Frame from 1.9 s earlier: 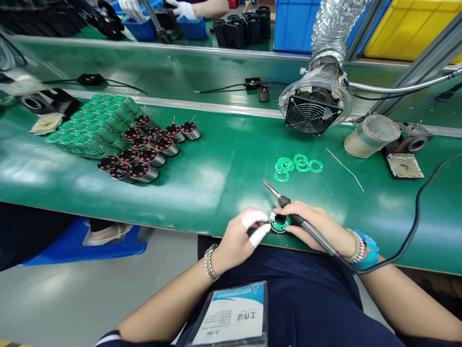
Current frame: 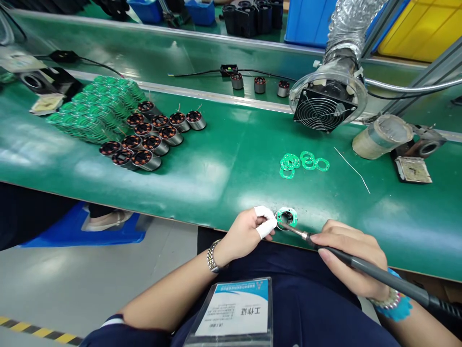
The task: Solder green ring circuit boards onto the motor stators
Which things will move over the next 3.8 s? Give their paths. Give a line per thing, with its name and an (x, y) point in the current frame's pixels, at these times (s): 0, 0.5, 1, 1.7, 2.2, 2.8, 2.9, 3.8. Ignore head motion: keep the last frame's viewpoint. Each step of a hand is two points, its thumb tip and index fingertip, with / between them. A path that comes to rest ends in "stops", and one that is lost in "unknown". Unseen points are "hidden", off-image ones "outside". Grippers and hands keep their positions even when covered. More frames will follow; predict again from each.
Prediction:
soldering iron with dark handle: (349, 259) (320, 230) (311, 232) (310, 224) stops
left hand: (278, 224)/(276, 225) (280, 223)/(276, 225) (279, 225)/(275, 224) (276, 221)/(275, 223) (274, 218)/(273, 226) (275, 217)/(271, 226) (276, 215)/(272, 227) (286, 214)/(276, 210)
right hand: (322, 250)/(308, 243) (298, 231)/(297, 213) (291, 231)/(290, 217) (290, 224)/(292, 208) stops

